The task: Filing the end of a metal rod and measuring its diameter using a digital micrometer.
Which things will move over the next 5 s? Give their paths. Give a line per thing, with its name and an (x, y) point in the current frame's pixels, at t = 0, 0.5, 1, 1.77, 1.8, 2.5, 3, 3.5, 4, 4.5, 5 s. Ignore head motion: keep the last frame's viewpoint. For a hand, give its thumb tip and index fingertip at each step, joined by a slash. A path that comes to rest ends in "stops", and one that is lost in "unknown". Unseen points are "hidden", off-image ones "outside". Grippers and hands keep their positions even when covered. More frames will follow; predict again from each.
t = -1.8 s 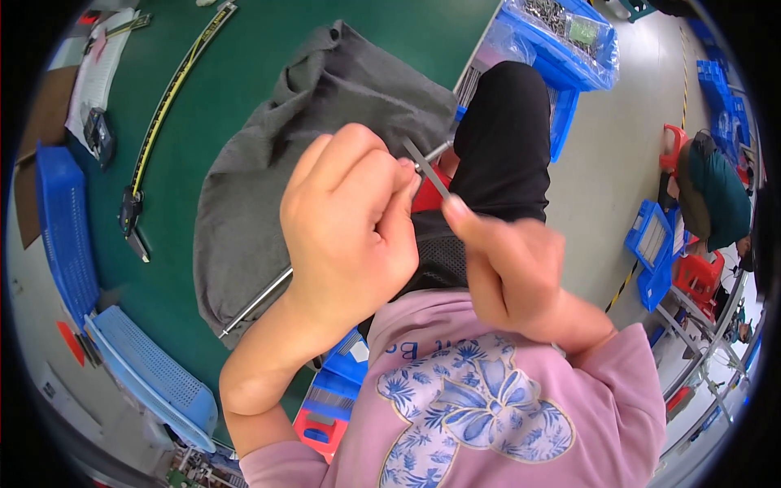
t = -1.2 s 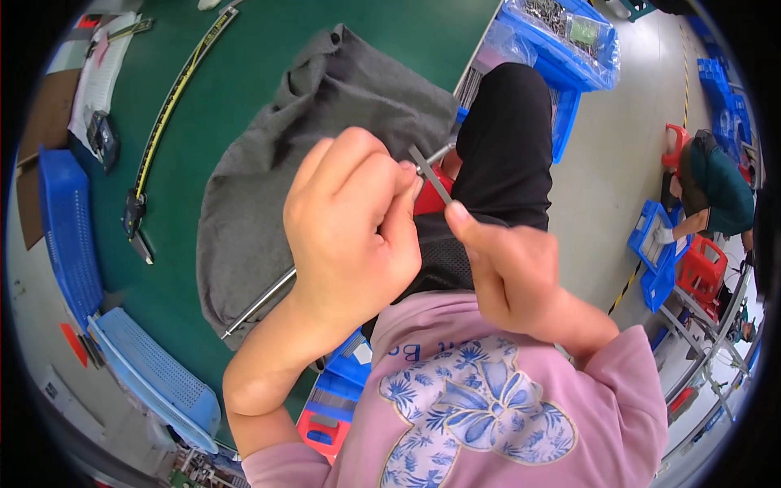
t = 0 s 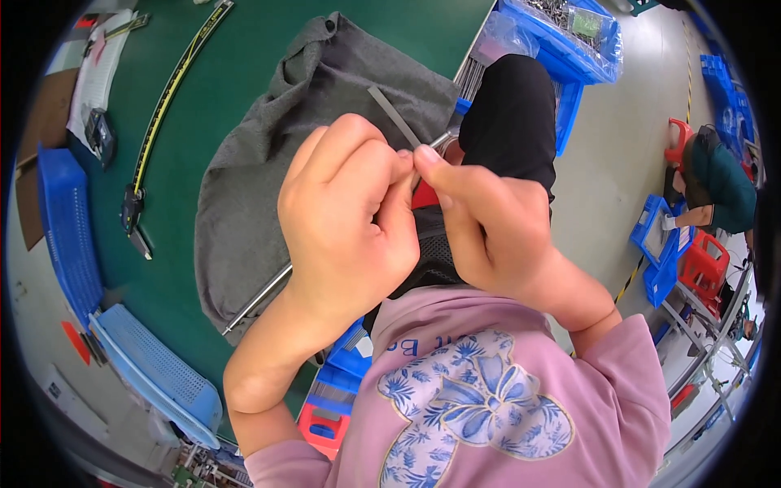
shiny metal rod: (334, 228) (331, 233) (333, 234) (331, 229) (331, 230) (319, 254) (321, 313) (312, 327) (225, 314) (214, 312) (219, 300)
small flat metal file: (411, 137) (420, 146) (445, 177) (482, 225) (479, 223) (501, 176) (495, 154) (452, 54) outside (330, 0) (322, 2)
gray cloth: (300, 124) (300, 124) (300, 124) (300, 124) (300, 124) (300, 124) (300, 124) (300, 124) (300, 124) (334, 206) (324, 261)
left hand: (402, 177)/(394, 181) (403, 179)/(397, 180) (406, 174)/(400, 178) (398, 175)/(393, 181) (397, 176)/(393, 181) (405, 201)/(397, 198) (433, 272)/(440, 266) (431, 285)/(434, 280) (293, 236)/(274, 249) (264, 219)/(246, 236) (269, 194)/(257, 208)
right hand: (458, 200)/(429, 168) (453, 198)/(436, 181) (473, 208)/(448, 185) (507, 258)/(490, 240) (505, 256)/(489, 238) (509, 219)/(506, 192) (485, 240)/(480, 226) unknown

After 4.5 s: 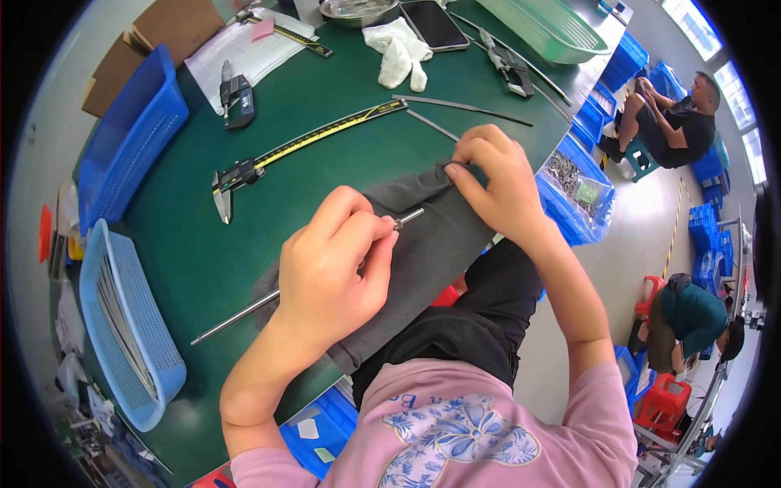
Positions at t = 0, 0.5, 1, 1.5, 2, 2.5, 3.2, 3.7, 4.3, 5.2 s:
shiny metal rod: (305, 277) (298, 276) (298, 291) (291, 307) (294, 300) (295, 298) (394, 119) (419, 106) (395, 115) (375, 114)
gray cloth: (409, 256) (395, 285) (401, 232) stops
left hand: (387, 235)/(380, 235) (386, 225)/(380, 228) (381, 247)/(368, 259) (388, 272)/(372, 282) (390, 273)/(375, 281) (402, 285)/(386, 293) (456, 154)/(466, 152) (481, 152)/(475, 167) (489, 175)/(481, 176) (489, 179)/(479, 180)
right hand: (450, 174)/(457, 161) (394, 206)/(399, 196) (433, 229)/(426, 225) (439, 251)/(437, 251) (440, 255)/(438, 259) (426, 273)/(426, 294) (534, 231)/(493, 248) (518, 252)/(493, 280) (513, 259)/(500, 285) (513, 252)/(497, 285)

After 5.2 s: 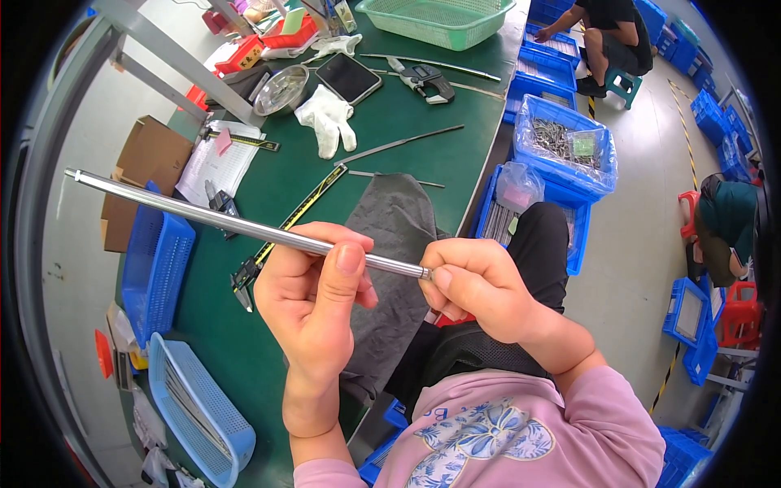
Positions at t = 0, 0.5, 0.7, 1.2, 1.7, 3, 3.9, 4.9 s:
shiny metal rod: (264, 233) (266, 225) (284, 264) (262, 335) (243, 334) (287, 356) (300, 356) (309, 352)
digital micrometer: (423, 79) (423, 79) (423, 79) (423, 79) (437, 66) (483, 219) (431, 278) (417, 283)
left hand: (348, 241)/(358, 238) (368, 241)/(371, 234) (379, 261)/(395, 254) (309, 289)/(326, 288) (286, 280)/(304, 273) (345, 358)/(353, 343) (343, 365)/(354, 355) (364, 361)/(374, 353)
right hand: (436, 273)/(438, 305) (434, 269)/(443, 296) (450, 267)/(455, 296) (457, 141)/(469, 138) (454, 81)/(470, 71) (520, 168)/(451, 208) (473, 162)/(408, 286) (453, 179)/(393, 294)

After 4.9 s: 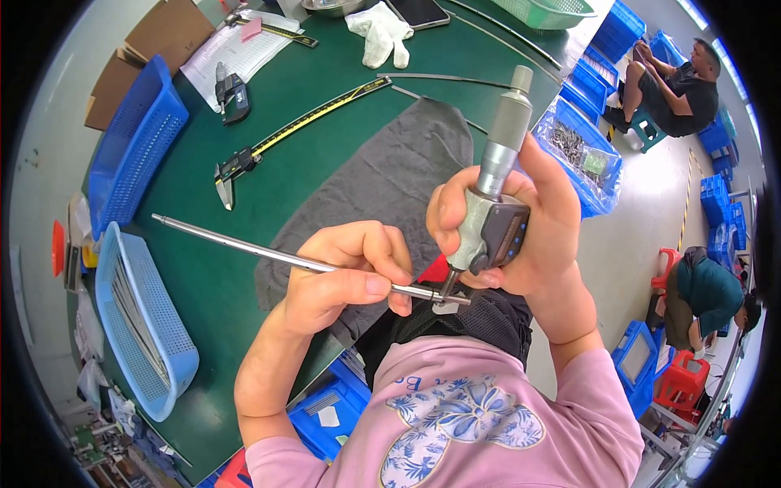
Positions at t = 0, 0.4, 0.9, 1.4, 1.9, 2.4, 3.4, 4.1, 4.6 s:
digital micrometer: (491, 205) (490, 208) (496, 211) (475, 211) (468, 215) stops
left hand: (380, 289)/(390, 282) (376, 293)/(387, 286) (375, 292)/(384, 287) (361, 290)/(373, 283) (349, 286)/(363, 279) (355, 289)/(368, 281) (351, 293)/(369, 285) (349, 292)/(368, 284) (350, 297)/(371, 291)
right hand: (533, 123)/(449, 212) (542, 122)/(448, 221) (532, 125)/(441, 221) (501, 129)/(416, 221) (490, 136)/(403, 225) (496, 138)/(422, 218) (500, 137)/(421, 219) (494, 141)/(404, 230) (497, 144)/(416, 220)

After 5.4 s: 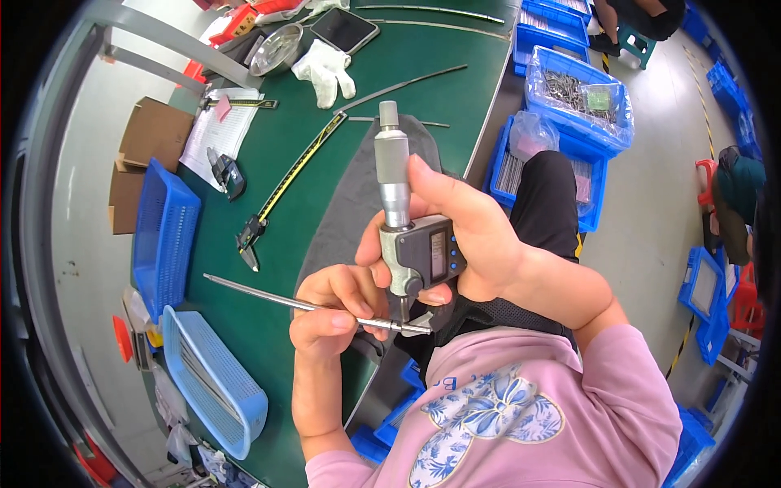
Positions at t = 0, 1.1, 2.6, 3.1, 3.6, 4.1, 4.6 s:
shiny metal rod: (315, 309) (323, 235) (344, 265) (344, 265) (347, 268) stops
digital micrometer: (408, 232) (509, 161) (484, 202) (482, 203) (490, 207) stops
left hand: (338, 325)/(360, 314) (211, 276)/(302, 213) (391, 279)/(408, 275) (383, 278)/(397, 275) (380, 282)/(396, 278) (379, 283)/(394, 280) (373, 286)/(392, 282)
right hand: (423, 144)/(369, 259) (479, 167)/(476, 150) (508, 114)/(443, 210) (502, 114)/(425, 216) (508, 121)/(426, 217) (502, 124)/(423, 223) (496, 132)/(420, 223)

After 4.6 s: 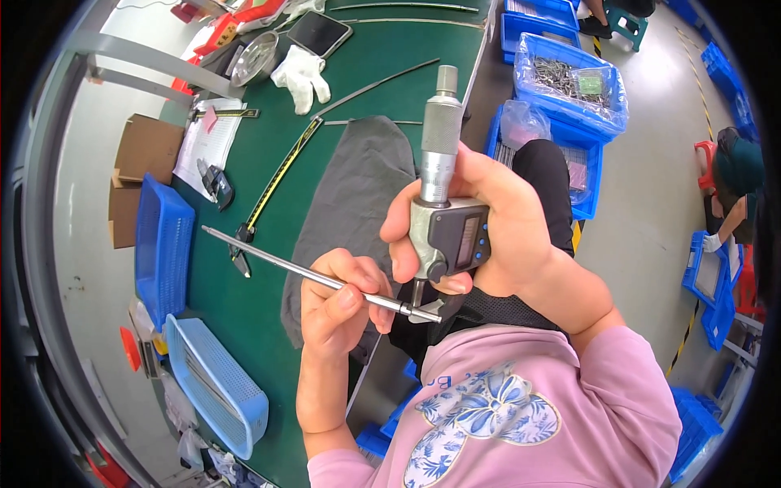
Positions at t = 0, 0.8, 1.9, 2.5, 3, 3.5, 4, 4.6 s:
shiny metal rod: (320, 279) (326, 277) (334, 289) (354, 285) (354, 282) (354, 279) (359, 269) (370, 269)
small flat metal file: (373, 121) (373, 121) (373, 121) (381, 108) (457, 180) (443, 188) (423, 182) (456, 220)
digital micrometer: (441, 212) (460, 205) (408, 26) (396, 29) (396, 29) (396, 29) (396, 29) hidden
left hand: (346, 292)/(366, 286) (349, 290)/(366, 285) (350, 280)/(361, 264) (384, 263)/(398, 249) (377, 253)/(396, 247) (381, 253)/(396, 243) (397, 254)/(389, 238) (420, 241)/(418, 228)
right hand: (460, 128)/(385, 228) (463, 127)/(390, 231) (403, 13)/(423, 12) (425, 112)/(424, 103) (498, 149)/(495, 142) (465, 193)/(465, 205) (433, 207)/(441, 212) (472, 237)/(465, 234)

